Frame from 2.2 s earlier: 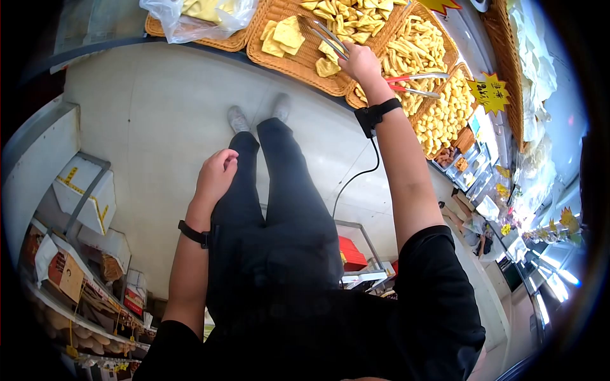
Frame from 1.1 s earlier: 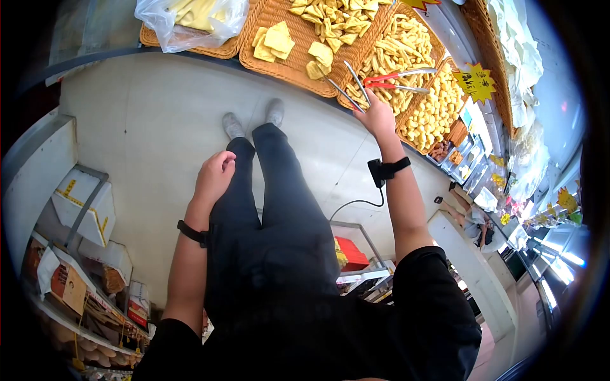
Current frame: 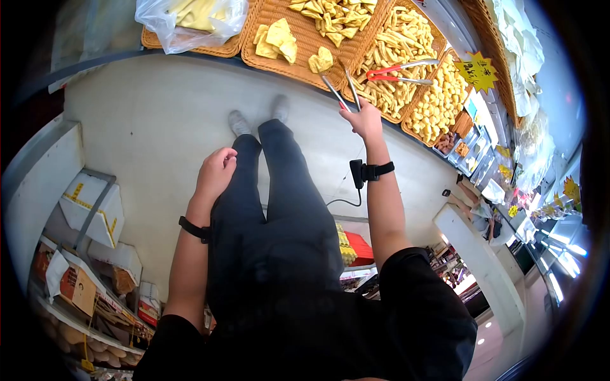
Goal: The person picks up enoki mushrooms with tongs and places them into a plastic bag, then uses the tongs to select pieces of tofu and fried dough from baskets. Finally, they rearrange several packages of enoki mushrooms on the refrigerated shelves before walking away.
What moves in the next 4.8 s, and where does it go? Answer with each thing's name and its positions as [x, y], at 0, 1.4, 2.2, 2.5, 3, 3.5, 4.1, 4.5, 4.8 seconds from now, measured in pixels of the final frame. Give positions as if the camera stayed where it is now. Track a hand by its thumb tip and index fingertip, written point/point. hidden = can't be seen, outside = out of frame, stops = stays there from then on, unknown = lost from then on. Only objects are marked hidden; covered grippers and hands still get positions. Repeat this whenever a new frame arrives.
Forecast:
metal tongs with red handle: [344, 92] [310, 90] [341, 107] [361, 126] [320, 84] [322, 56] [327, 67] [329, 73] [329, 73]
fried tofu pieces: [320, 60] [297, 55] stops
left hand: [233, 158]/[233, 153] [232, 157]/[232, 153] [208, 167]/[208, 159] [217, 175]/[216, 162] [207, 193]/[205, 185] [208, 195]/[208, 189] [216, 190]/[214, 182] [196, 191]/[193, 178] [192, 188]/[191, 173]
right hand: [341, 111]/[355, 98] [313, 104]/[309, 110] [334, 132]/[334, 132] [357, 159]/[371, 147] [315, 107]/[331, 100] [325, 81]/[345, 66] [324, 106]/[342, 89] [357, 145]/[350, 147] [409, 194]/[409, 182]

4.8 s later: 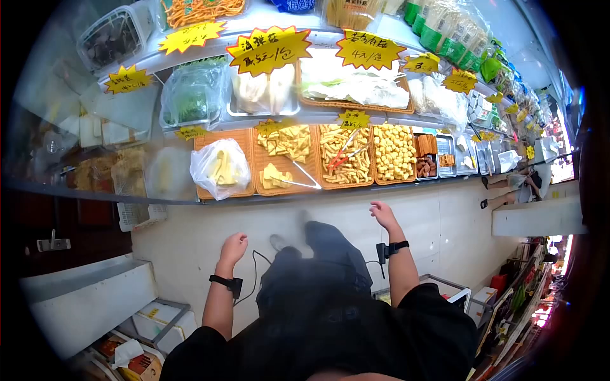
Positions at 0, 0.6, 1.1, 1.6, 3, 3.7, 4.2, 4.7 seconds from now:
blue and white mushroom bag: [294, 5] [294, 5] [294, 5] [294, 5] [294, 5] outside stops
golden enoki mushroom pack: [353, 10] [353, 10] [353, 10] [353, 10] outside stops
left hand: [246, 240]/[244, 236] [282, 218]/[280, 216] [329, 203]/[325, 200] [260, 169]/[261, 165] outside outside outside outside
right hand: [372, 209]/[371, 204] [407, 210]/[406, 204] [414, 196]/[413, 188] [399, 171]/[396, 165] outside outside stops

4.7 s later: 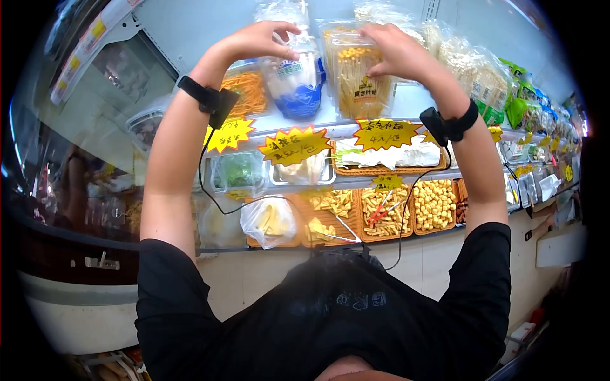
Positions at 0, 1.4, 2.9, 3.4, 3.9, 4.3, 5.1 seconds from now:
golden enoki mushroom pack: [362, 78] [347, 79] stops
clear enoki pack with green logo: [401, 52] [401, 52] [404, 58] [414, 77] [413, 78] [414, 72] [409, 66]
left hand: [296, 56]/[296, 33] [350, 45]/[353, 24] [303, 159]/[310, 154] [297, 203]/[299, 204] [382, 153]/[391, 136] [433, 70]/[433, 52] [428, 71]/[428, 47]
right hand: [373, 68]/[360, 31] [354, 66]/[347, 30] [410, 49]/[405, 28] [420, 60]/[415, 46] [420, 52]/[404, 34] [423, 35]/[401, 25] [398, 28]/[393, 16]

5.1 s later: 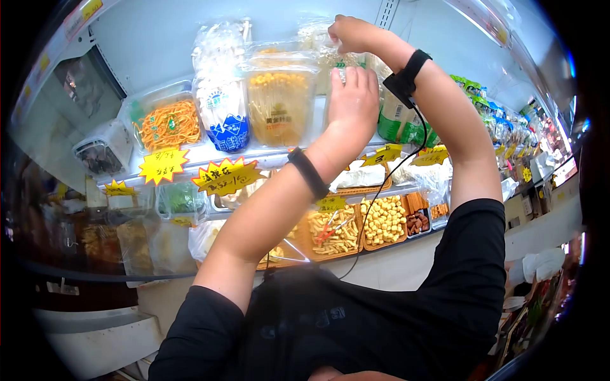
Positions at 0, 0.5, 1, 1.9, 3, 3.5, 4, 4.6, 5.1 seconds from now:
clear enoki pack with green logo: [347, 90] [347, 91] [346, 87] [346, 90] [351, 103] [351, 103] [346, 105] stops
left hand: [366, 96]/[368, 71] [367, 95]/[366, 77] [373, 97]/[366, 72] [369, 94]/[364, 66] [308, 214]/[310, 203] [310, 8]/[315, 5] [321, 33]/[322, 25] [328, 41]/[327, 39] [325, 34]/[330, 35]
right hand: [341, 50]/[336, 38] [350, 57]/[347, 55] [341, 37]/[328, 21] [337, 45]/[328, 42] [335, 49]/[329, 41] [321, 65]/[332, 40] [323, 79]/[335, 43] [325, 82]/[335, 45] [317, 74]/[333, 41]

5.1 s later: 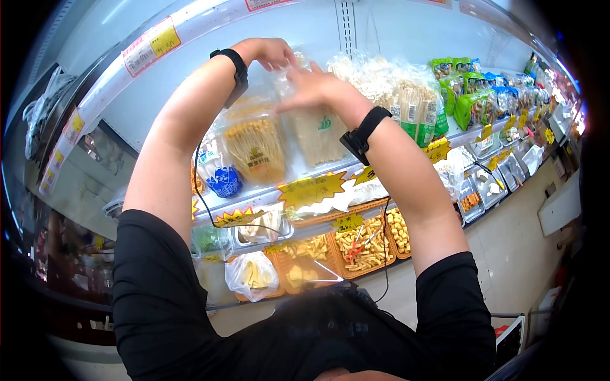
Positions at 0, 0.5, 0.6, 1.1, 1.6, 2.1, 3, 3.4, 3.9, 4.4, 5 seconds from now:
clear white enoki pack: [292, 69] [292, 67] [292, 68] [293, 71] [297, 82] stops
green and white enoki pack: [383, 95] [383, 95] [383, 95] [383, 95] [383, 95] [383, 95] [383, 95] [383, 95] [386, 112] [420, 169] [350, 249]
left hand: [285, 67]/[293, 65] [278, 65]/[286, 46] [279, 68]/[286, 52] [288, 63]/[288, 59] [285, 55]/[279, 52] [255, 63]/[263, 46] [248, 306]/[252, 299] [239, 313]/[244, 307] [238, 310]/[242, 303] [254, 308]/[258, 301] [312, 297]/[308, 247]
right hand: [279, 113]/[292, 73] [283, 113]/[292, 74] [283, 114]/[291, 72] [279, 112]/[292, 73] [301, 65]/[311, 59] [374, 169]/[374, 151] [373, 149]/[404, 128] [362, 142]/[406, 122] [376, 138]/[419, 117] [434, 212]/[403, 156] [358, 286]/[352, 241]

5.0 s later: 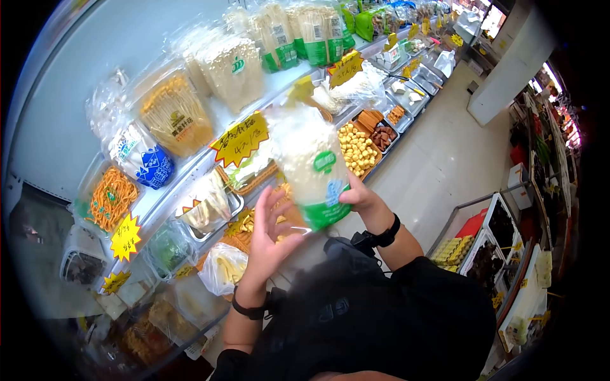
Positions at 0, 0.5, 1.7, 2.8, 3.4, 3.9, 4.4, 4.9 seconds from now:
green and white enoki pack: [313, 170] [353, 102] [286, 40] [299, 35] stops
green and white enoki pack: [318, 33] [318, 33] [318, 33] [395, 55] [377, 69] [373, 17] [351, 23] [366, 16]
left hand: [302, 235]/[268, 188] [361, 109]/[343, 50] [276, 24]/outside [364, 93]/[367, 92] [379, 109]/[354, 99] [366, 99]/[348, 83] [330, 10]/outside [370, 49]/[370, 42]
right hand: [342, 198]/[309, 163] [368, 139]/[337, 104] [353, 76]/[342, 68] [390, 43]/[369, 38] [377, 94]/[360, 68] [354, 35]/[347, 17] [327, 39]/[328, 14] [334, 40]/[341, 8]

